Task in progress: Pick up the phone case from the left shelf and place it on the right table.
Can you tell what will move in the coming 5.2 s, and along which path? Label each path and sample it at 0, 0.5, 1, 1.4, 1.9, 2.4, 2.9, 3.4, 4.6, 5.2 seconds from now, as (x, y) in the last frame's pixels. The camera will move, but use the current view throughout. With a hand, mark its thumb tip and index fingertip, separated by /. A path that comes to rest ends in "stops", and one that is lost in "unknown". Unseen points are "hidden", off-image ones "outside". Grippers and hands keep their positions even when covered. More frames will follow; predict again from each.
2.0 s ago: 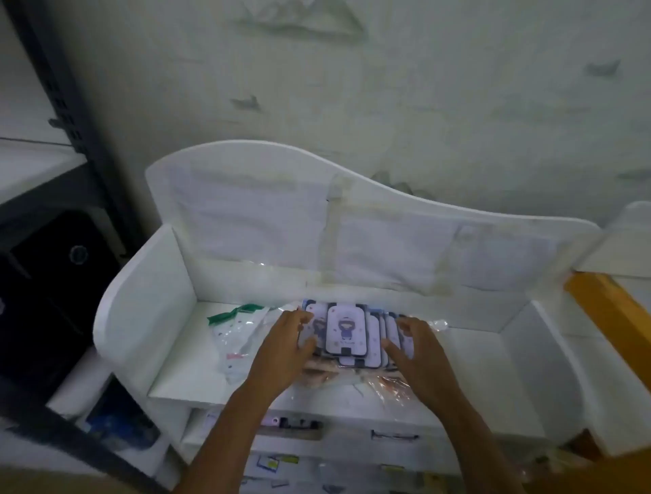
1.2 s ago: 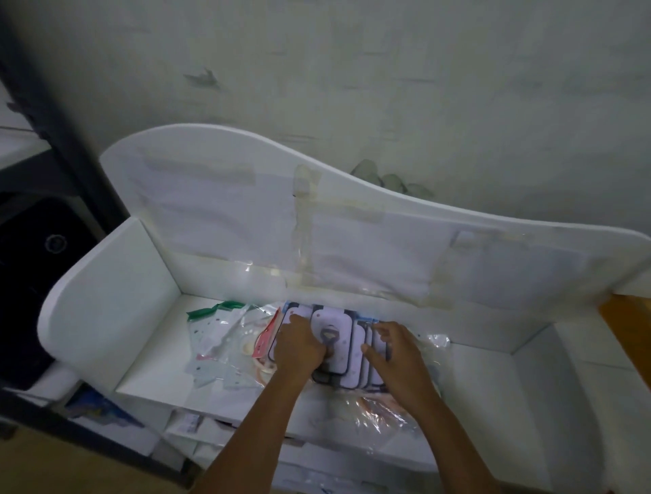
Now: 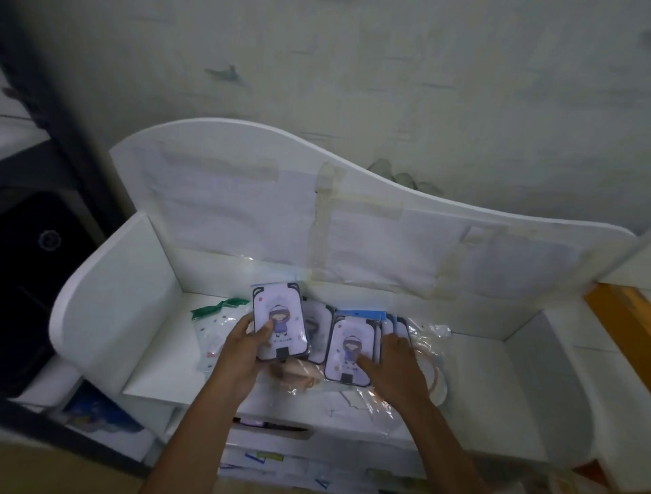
purple cartoon phone case: (280, 321) (270, 335) (306, 335) (422, 384) outside outside outside outside outside hidden
purple cartoon phone case: (351, 349) (359, 344) (393, 354) (533, 416) outside outside outside outside (647, 408) (621, 397)
left hand: (272, 323)/(274, 313) (261, 361)/(268, 339) (298, 368)/(302, 335) (411, 422)/(407, 383) outside outside outside outside/(634, 405) outside outside
right hand: (354, 354)/(382, 334) (351, 364)/(381, 346) (412, 372)/(410, 365) (568, 463)/(560, 445) outside outside outside outside outside outside

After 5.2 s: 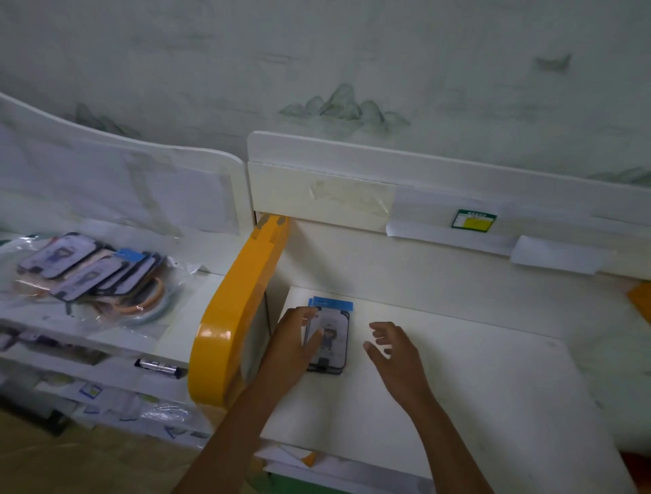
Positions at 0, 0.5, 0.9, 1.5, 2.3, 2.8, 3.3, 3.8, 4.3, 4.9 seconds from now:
purple cartoon phone case: (59, 255) (59, 255) (59, 255) (59, 255) (59, 255) (59, 255) (60, 256) (44, 253) (23, 235) (26, 246)
left hand: (320, 328)/(317, 309) (295, 372)/(287, 346) (103, 436)/(89, 398) outside outside outside (33, 254)/(31, 244) (17, 253)/(18, 254) outside/(3, 237) outside/(7, 247)
right hand: (367, 345)/(369, 328) (368, 373)/(374, 345) (228, 400)/(238, 358) outside outside/(11, 263) (49, 259)/(63, 243) (67, 259)/(83, 244) (78, 266)/(97, 256) (73, 274)/(112, 265) (83, 284)/(89, 281)

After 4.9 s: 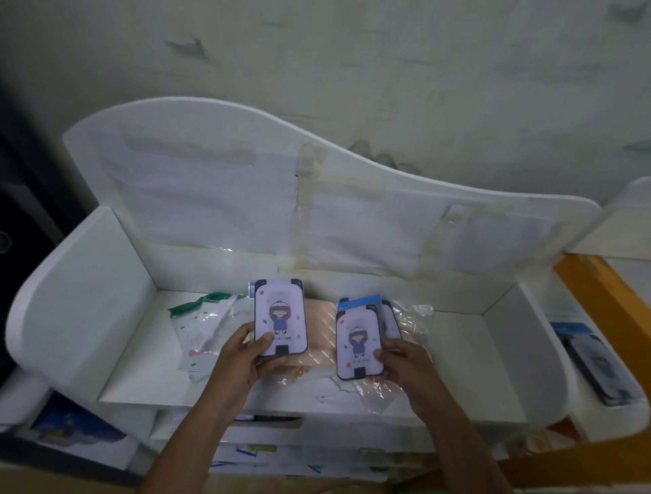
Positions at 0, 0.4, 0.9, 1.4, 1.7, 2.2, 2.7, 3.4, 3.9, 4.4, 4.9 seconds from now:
purple cartoon phone case: (280, 317) (339, 314) (524, 367) outside outside outside outside outside (593, 355) (578, 357) (579, 351)
purple cartoon phone case: (358, 341) (448, 333) outside outside outside outside outside (634, 369) outside outside hidden
left hand: (271, 336)/(276, 324) (331, 345)/(337, 326) (539, 426)/(541, 401) outside outside outside outside outside (643, 381)/(616, 358) (627, 382)/(598, 367) outside
right hand: (375, 354)/(374, 349) (467, 361)/(464, 356) outside outside outside outside outside (637, 381)/(628, 369) outside outside outside

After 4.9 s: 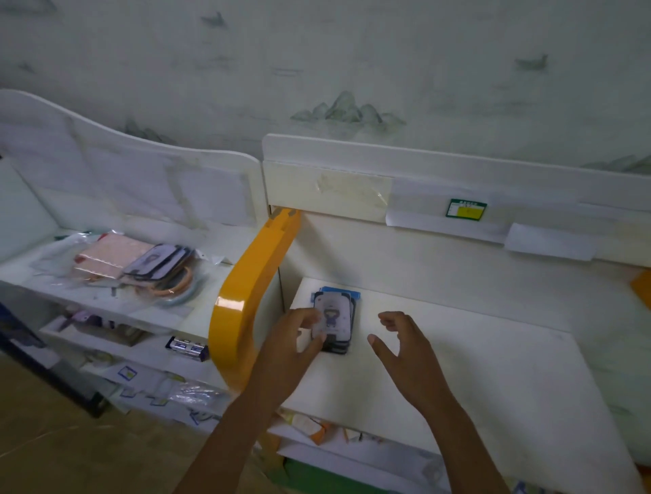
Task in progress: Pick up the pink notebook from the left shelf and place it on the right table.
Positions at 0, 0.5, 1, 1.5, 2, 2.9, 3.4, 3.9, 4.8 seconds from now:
purple cartoon phone case: (151, 259) (151, 259) (151, 259) (151, 259) (151, 259) (151, 259) (151, 259) (151, 260) (169, 267)
pink quilted notebook: (114, 253) (114, 253) (114, 253) (114, 253) (114, 253) (110, 244) (104, 244) (87, 246) (99, 249)
left hand: (322, 334)/(318, 313) (128, 385)/(120, 346) outside outside (36, 274)/(31, 261) (81, 248)/(80, 237) (86, 243)/(82, 226) (57, 235)/(50, 219) (68, 241)/(68, 222)
right hand: (373, 337)/(381, 317) (222, 373)/(237, 341) (47, 375)/(67, 341) (63, 288)/(80, 270) (95, 263)/(109, 249) (121, 244)/(135, 233) (127, 245)/(141, 235) (130, 261)/(169, 256) (170, 275)/(172, 269)

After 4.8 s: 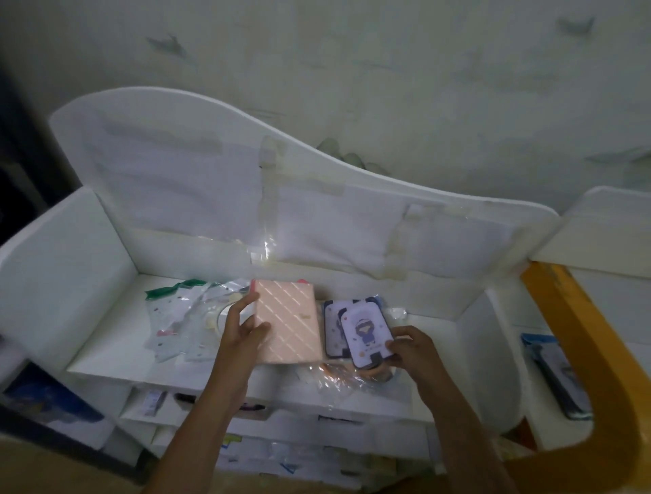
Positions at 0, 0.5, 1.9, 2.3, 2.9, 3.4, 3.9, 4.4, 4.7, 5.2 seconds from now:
purple cartoon phone case: (366, 333) (483, 350) outside outside (578, 370) (565, 371) stops
pink quilted notebook: (288, 322) (369, 352) outside outside outside outside outside outside outside outside
left hand: (269, 324)/(261, 294) (352, 378)/(332, 327) outside outside outside outside outside (647, 393)/(646, 376) (632, 392)/(621, 376) outside
right hand: (387, 347)/(387, 340) (512, 400)/(520, 380) outside outside (633, 395)/(626, 377) (630, 394)/(619, 376) outside outside outside outside

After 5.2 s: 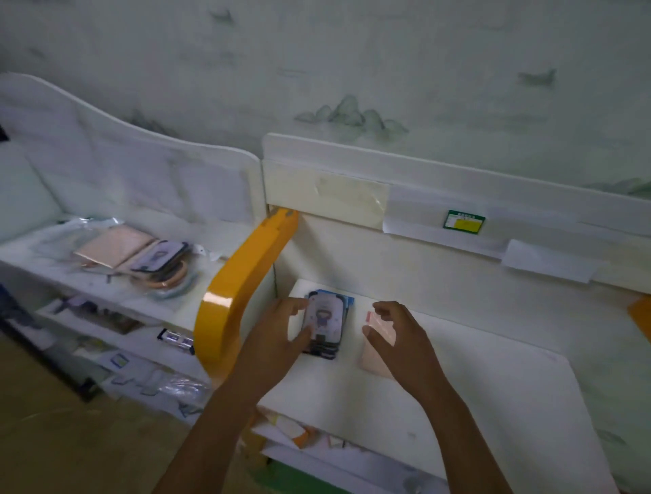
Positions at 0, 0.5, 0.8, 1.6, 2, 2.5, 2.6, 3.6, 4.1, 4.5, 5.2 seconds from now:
purple cartoon phone case: (159, 256) (159, 256) (159, 256) (159, 256) (159, 256) (159, 256) (159, 256) (160, 258) (179, 264) (155, 259) (167, 253)
pink quilted notebook: (114, 245) (114, 245) (114, 245) (114, 245) (114, 245) (114, 245) (114, 245) (75, 228) (71, 233) (82, 231) (108, 219)
left hand: (309, 323)/(307, 301) (74, 358)/(68, 329) outside outside (36, 245)/(35, 234) (95, 245)/(91, 235) (102, 247)/(94, 236) (52, 228)/(61, 225) (43, 234)/(51, 227) (54, 230)/(66, 223) (58, 229)/(74, 216)
right hand: (366, 329)/(374, 310) (166, 338)/(183, 304) (71, 339)/(88, 305) (56, 261)/(69, 245) (92, 242)/(103, 228) (119, 239)/(132, 228) (122, 241)/(137, 230) (139, 254)/(169, 262) (153, 268)/(181, 276) (153, 257)/(155, 253) (154, 274)/(155, 261)

